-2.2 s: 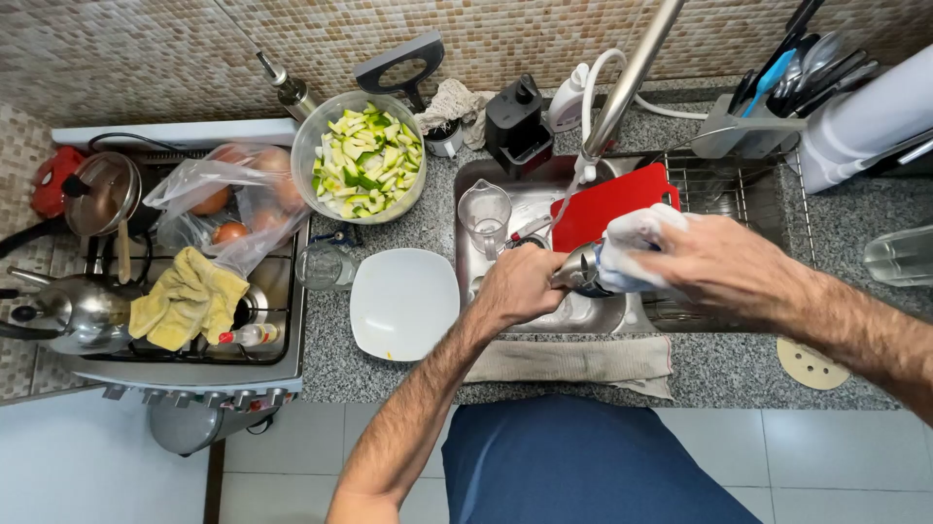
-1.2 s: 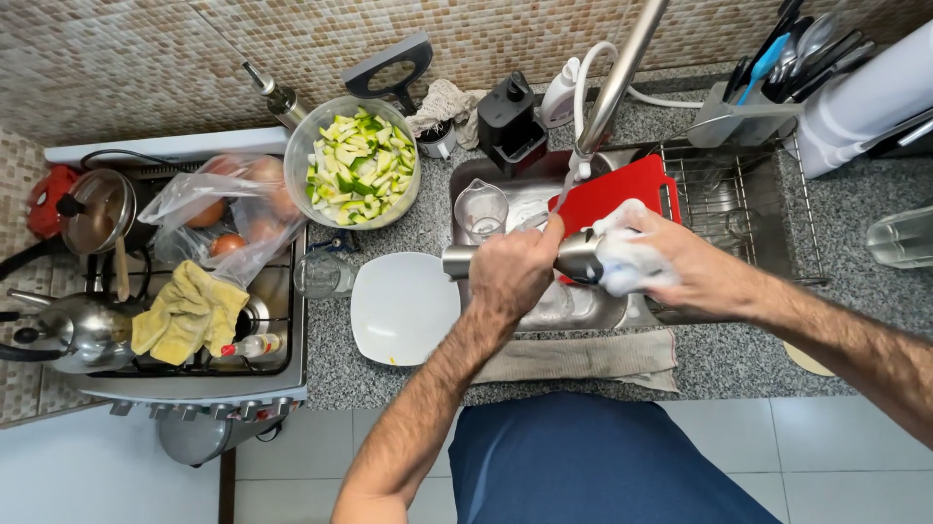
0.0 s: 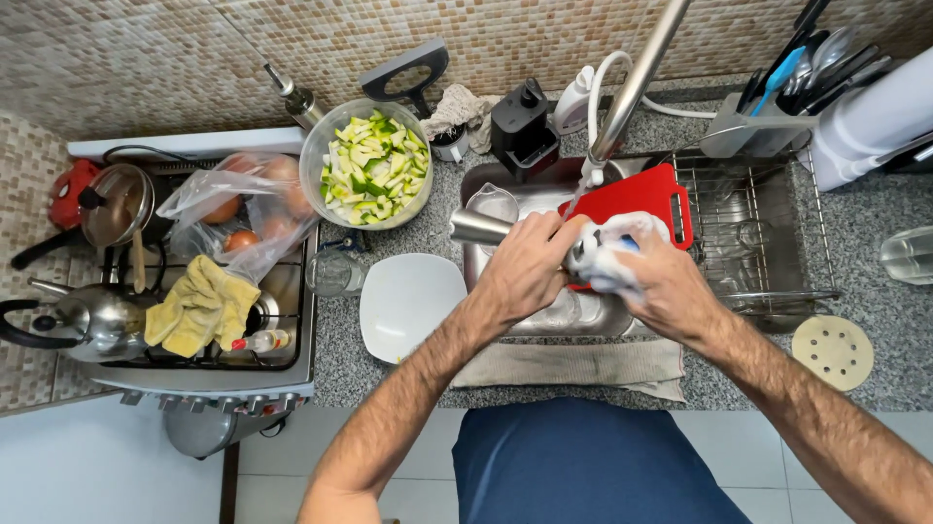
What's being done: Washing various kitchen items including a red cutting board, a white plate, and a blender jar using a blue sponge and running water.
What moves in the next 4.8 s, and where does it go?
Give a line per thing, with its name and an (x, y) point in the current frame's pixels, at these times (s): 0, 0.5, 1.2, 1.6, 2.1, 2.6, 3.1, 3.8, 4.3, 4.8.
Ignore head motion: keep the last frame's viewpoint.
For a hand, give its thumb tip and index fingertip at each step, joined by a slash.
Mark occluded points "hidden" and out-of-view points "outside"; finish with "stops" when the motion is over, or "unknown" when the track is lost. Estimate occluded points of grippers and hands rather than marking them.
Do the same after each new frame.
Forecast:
steel immersion blender shaft: (525, 242) (501, 237) (493, 246) (552, 211) (568, 189) (553, 249) (548, 265) (590, 228) (595, 244) (588, 242)
blue soapy sponge: (620, 250) (625, 248) (414, 299) stops
left hand: (564, 272)/(580, 221) (544, 235)/(551, 219) (507, 259)/(474, 218) (575, 219)/(540, 192) (586, 195)/(553, 166) (551, 198)/(531, 203) (544, 209)/(529, 222) (559, 188)/(576, 193) (541, 197)/(576, 195) (583, 181)/(584, 201)
right hand: (598, 276)/(597, 266) (636, 247)/(616, 231) (507, 277)/(503, 274) (565, 195)/(553, 194) (576, 178)/(567, 172) (557, 174)/(547, 184) (583, 150)/(574, 167) (584, 235)/(588, 246) (586, 224)/(587, 252) (585, 235)/(591, 259)

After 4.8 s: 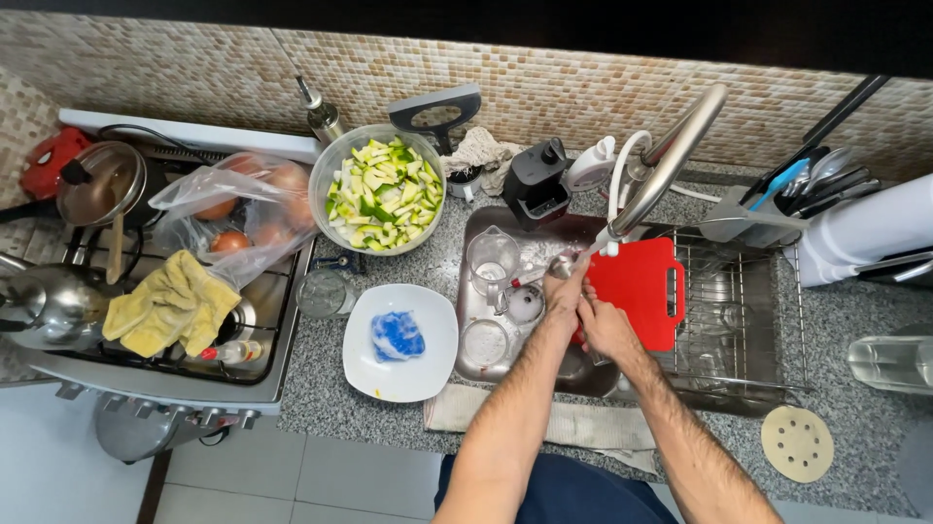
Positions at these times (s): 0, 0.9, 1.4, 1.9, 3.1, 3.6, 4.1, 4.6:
steel immersion blender shaft: (580, 309) (587, 303) (581, 272) (578, 275) (930, 209) (869, 176) (855, 178) (855, 178)
left hand: (586, 250)/(582, 268) (609, 261)/(592, 261) (605, 294)/(588, 247) (594, 296)/(589, 254) (552, 351)/(554, 349) (524, 367)/(527, 365) (515, 371)/(520, 362) (482, 366)/(491, 344)
right hand: (579, 302)/(580, 325) (579, 309)/(585, 310) (595, 301)/(592, 257) (585, 308)/(567, 281) outside (868, 166)/outside (863, 207)/outside (543, 374)/(546, 346)

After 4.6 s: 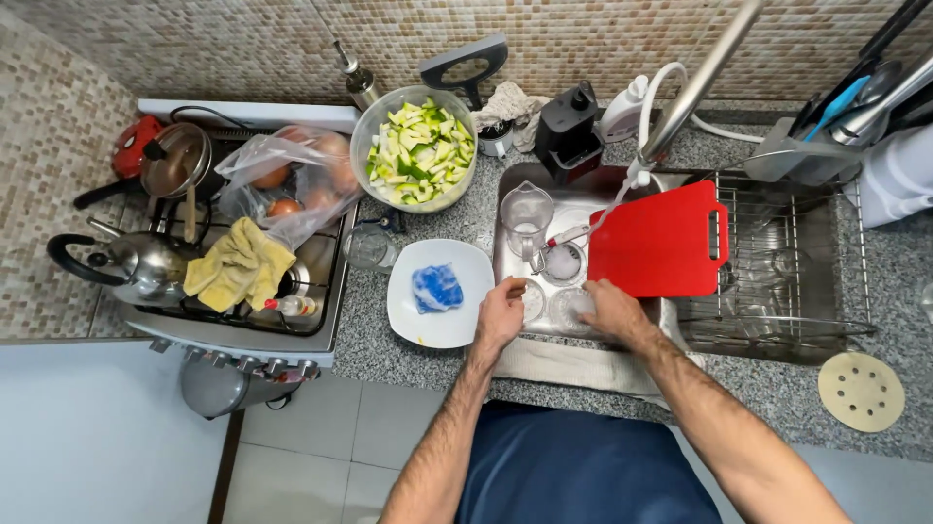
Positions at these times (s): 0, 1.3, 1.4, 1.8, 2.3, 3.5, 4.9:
clear round plastic container: (525, 301) (548, 241) (536, 235) (541, 229) (556, 234) (544, 227) (530, 239)
clear plastic blender jar: (571, 307) (616, 242) (603, 229) (608, 224) (617, 235) (612, 233) (596, 279)
left hand: (518, 304)/(527, 285) (526, 244)/(523, 234) (516, 240)/(514, 231) (521, 232)/(511, 208) (537, 214)/(540, 222) (527, 223)/(528, 217) (539, 210)/(539, 219)
right hand: (582, 317)/(585, 290) (615, 273)/(620, 209) (604, 258)/(606, 215) (612, 248)/(611, 194) (649, 196)/(625, 230) (639, 230)/(634, 231) (618, 285)/(623, 295)

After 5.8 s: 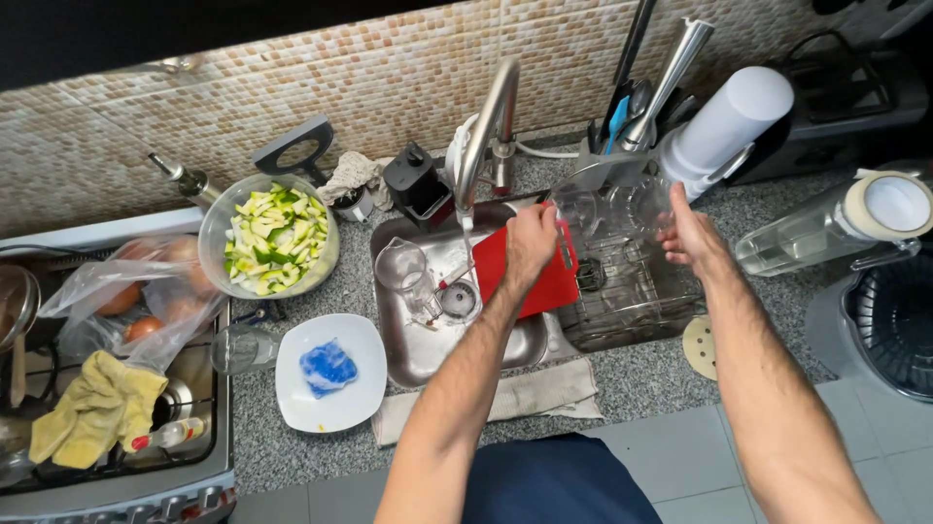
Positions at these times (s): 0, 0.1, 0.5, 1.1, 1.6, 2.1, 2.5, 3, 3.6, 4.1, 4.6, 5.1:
blue soapy sponge: (328, 367) (328, 367) (328, 367) (328, 367) (328, 367) (328, 367) (328, 367) (319, 372) (443, 373) (458, 357) (474, 353) (481, 366)
red cutting board: (528, 272) (528, 272) (528, 272) (509, 283) (513, 287) (474, 287) (434, 325) (484, 346) (490, 359) (487, 360) (486, 355) (482, 353)
clear round plastic container: (579, 213) (580, 205) (553, 219) stops
clear plastic blender jar: (640, 207) (637, 198) (608, 215) stops
left hand: (554, 209)/(555, 222) (555, 207)/(560, 221) (526, 223)/(520, 220) (492, 343)/(495, 333) (433, 351)/(427, 339) (389, 321)/(390, 312) (398, 357)/(392, 347) (410, 399)/(407, 381) (404, 389)/(415, 392) stops
right hand: (672, 183)/(660, 218) (665, 186)/(667, 213) (602, 252)/(615, 238) (520, 289)/(534, 298) (576, 291)/(581, 289) (545, 300)/(548, 300) (428, 329)/(426, 312) (335, 372)/(324, 358) (434, 376)/(446, 357) (454, 359)/(464, 351) (474, 355)/(478, 343) (480, 362)/(481, 363)

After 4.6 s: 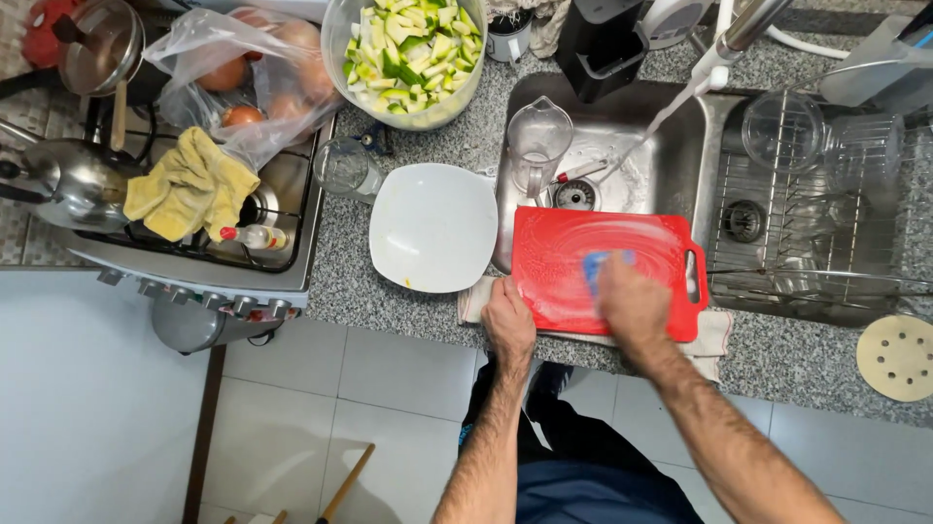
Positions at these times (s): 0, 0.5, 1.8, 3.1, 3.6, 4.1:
blue soapy sponge: (604, 269) (609, 289) (653, 290) (643, 295) (470, 227) (470, 227)
red cutting board: (608, 274) (605, 272) (599, 274) (615, 189) (625, 179) (608, 183)
left hand: (510, 281)/(517, 287) (507, 281)/(516, 287) (509, 282)/(514, 287) (614, 108)/(617, 121) (630, 95)/(634, 110) (603, 98)/(608, 111)
right hand: (603, 272)/(611, 259) (610, 283)/(611, 284) (649, 281)/(649, 274) (645, 281)/(637, 260) (589, 211)/(582, 201) (667, 68)/(675, 100)

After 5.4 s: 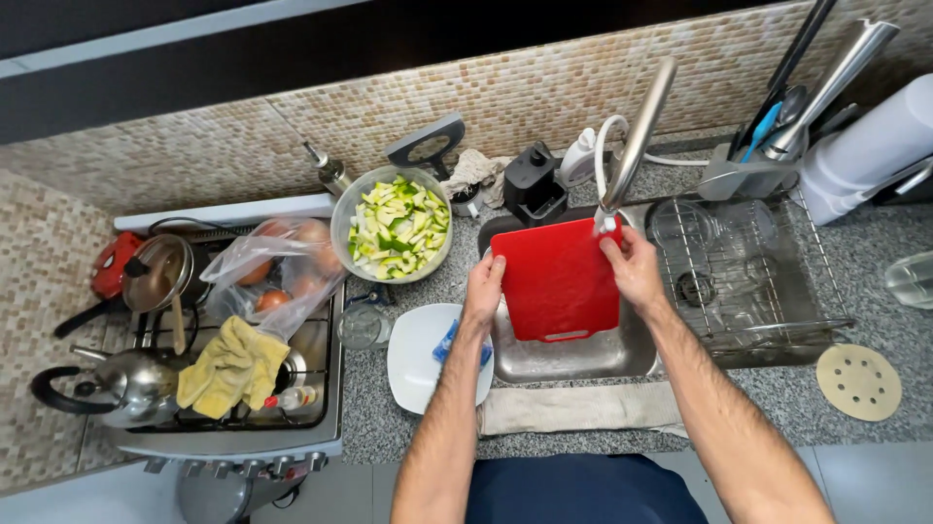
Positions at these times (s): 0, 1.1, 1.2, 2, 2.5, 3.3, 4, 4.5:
blue soapy sponge: (455, 344) (455, 344) (455, 344) (455, 344) (458, 367) (527, 345) (568, 375) (571, 377)
red cutting board: (558, 278) (617, 296) (632, 304) (565, 292) (571, 327) (577, 365) (588, 370) (589, 370)
left hand: (500, 255)/(513, 254) (527, 285)/(525, 268) (525, 277)/(524, 259) (530, 273)/(531, 276) (517, 333)/(520, 331) (511, 376)/(499, 365) (512, 379)/(514, 364) (513, 383)/(514, 366)
right hand: (601, 240)/(602, 233) (663, 246)/(651, 250) (690, 259)/(679, 265) (601, 239)/(603, 229) (470, 348)/(458, 333) (525, 365)/(536, 326) (562, 376)/(567, 369) (569, 376)/(576, 367)

